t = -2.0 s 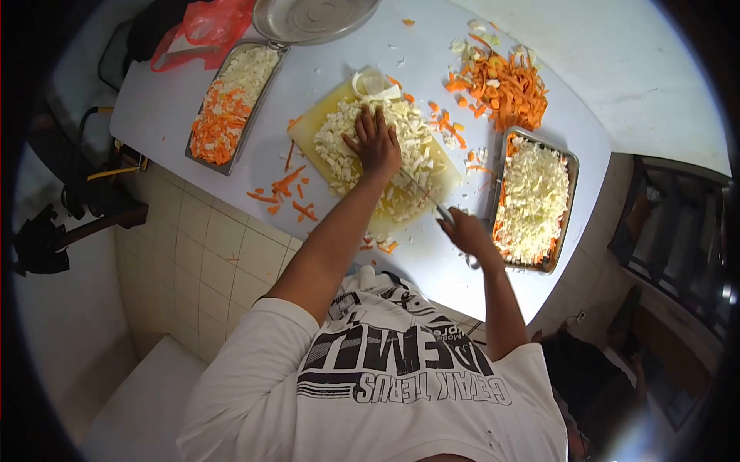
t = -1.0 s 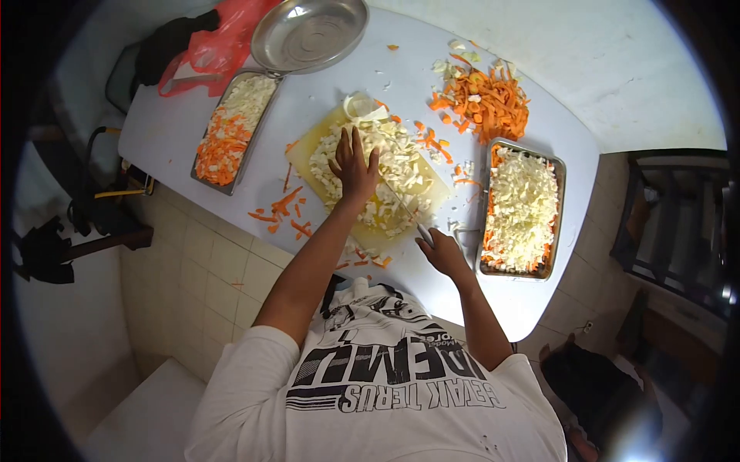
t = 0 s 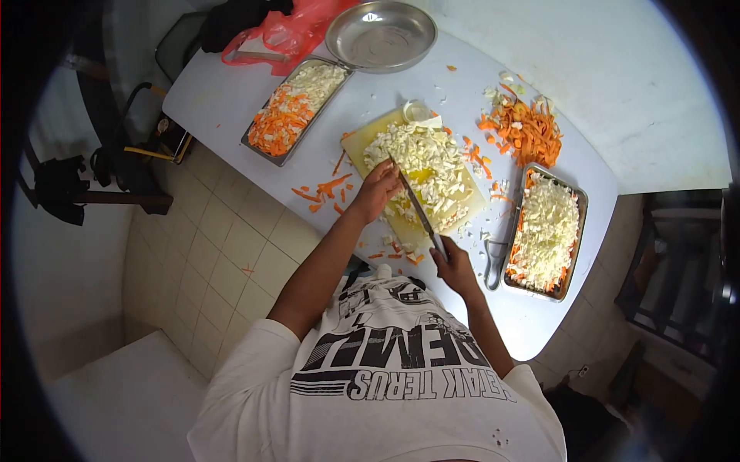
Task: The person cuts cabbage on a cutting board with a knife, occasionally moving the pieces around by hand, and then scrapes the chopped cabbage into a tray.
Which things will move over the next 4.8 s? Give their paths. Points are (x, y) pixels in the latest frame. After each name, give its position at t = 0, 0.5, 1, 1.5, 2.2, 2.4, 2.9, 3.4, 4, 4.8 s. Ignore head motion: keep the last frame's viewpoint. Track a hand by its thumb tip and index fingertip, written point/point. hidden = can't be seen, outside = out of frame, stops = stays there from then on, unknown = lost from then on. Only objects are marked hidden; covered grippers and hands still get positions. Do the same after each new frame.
kitchen knife: (417, 208) (429, 211) (430, 189) (430, 220) (456, 204) (458, 213) (451, 213) (438, 219) (441, 224) (448, 219)
left hand: (394, 170)/(396, 162) (391, 188)/(389, 182) (386, 203)/(386, 196) (373, 208)/(374, 205) (403, 186)/(402, 174) (422, 178)/(424, 164) (410, 171)/(406, 160) (464, 184)/(460, 159) (445, 181)/(450, 165) (401, 150)/(399, 139)
right hand: (432, 251)/(434, 241) (441, 257)/(442, 249) (445, 229)/(452, 215) (442, 255)/(448, 235) (464, 249)/(469, 227) (467, 261)/(473, 236) (460, 261)/(464, 233) (449, 264)/(448, 234) (447, 262)/(450, 234) (457, 264)/(460, 233)

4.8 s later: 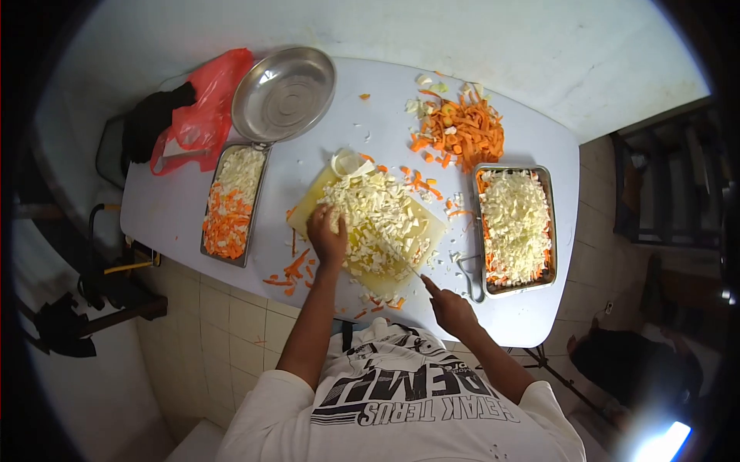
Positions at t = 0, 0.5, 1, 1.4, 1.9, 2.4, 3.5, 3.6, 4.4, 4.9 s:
kitchen knife: (409, 266) (406, 235) (421, 222) (412, 243) (386, 244) (380, 243) (376, 246) (375, 244) (397, 246) (391, 242)
left hand: (342, 216)/(335, 207) (344, 201)/(341, 191) (371, 191)/(371, 181) (356, 201)/(353, 198) (345, 224)/(340, 220) (346, 220)/(346, 217) (346, 221)/(344, 217) (346, 220)/(344, 217) (365, 225)/(363, 218) (365, 228)/(365, 224)
right hand: (433, 303)/(425, 276) (439, 260)/(421, 239) (447, 255)/(435, 230) (440, 285)/(432, 260) (415, 279)/(403, 252) (399, 273)/(388, 246) (401, 279)/(389, 250) (400, 278)/(388, 249) (423, 291)/(415, 260) (406, 277)/(403, 247)

